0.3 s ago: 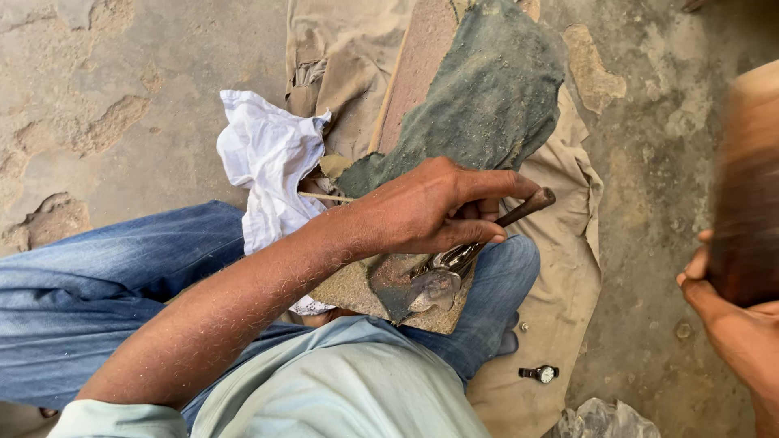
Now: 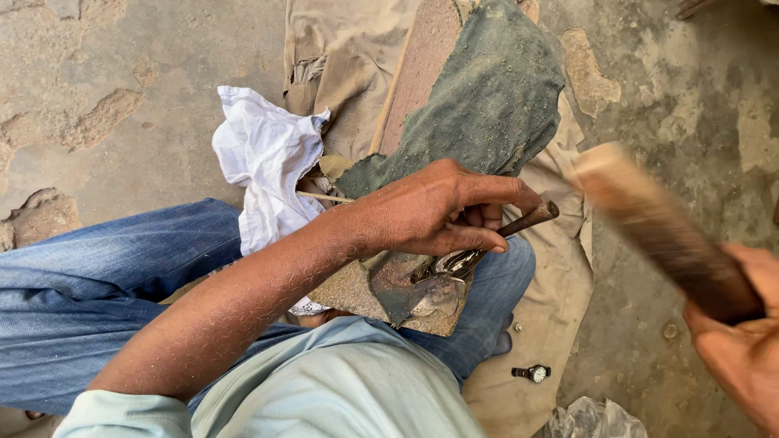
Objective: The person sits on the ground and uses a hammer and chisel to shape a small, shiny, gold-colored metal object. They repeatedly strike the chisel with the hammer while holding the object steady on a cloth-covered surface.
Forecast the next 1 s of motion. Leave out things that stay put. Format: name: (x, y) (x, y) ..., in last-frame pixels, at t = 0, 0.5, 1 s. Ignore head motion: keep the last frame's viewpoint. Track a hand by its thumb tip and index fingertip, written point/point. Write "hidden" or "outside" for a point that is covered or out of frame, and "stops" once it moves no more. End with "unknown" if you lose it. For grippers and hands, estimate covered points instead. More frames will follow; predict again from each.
wooden block mallet: (667, 234) (674, 231) (717, 210)
dark metal chisel: (520, 224) (515, 235) (530, 212)
left hand: (501, 251)/(537, 202) (499, 258)/(536, 217) (515, 242)/(543, 189)
right hand: (690, 289)/(701, 285) (687, 289)/(691, 259) (689, 296)/(697, 283)

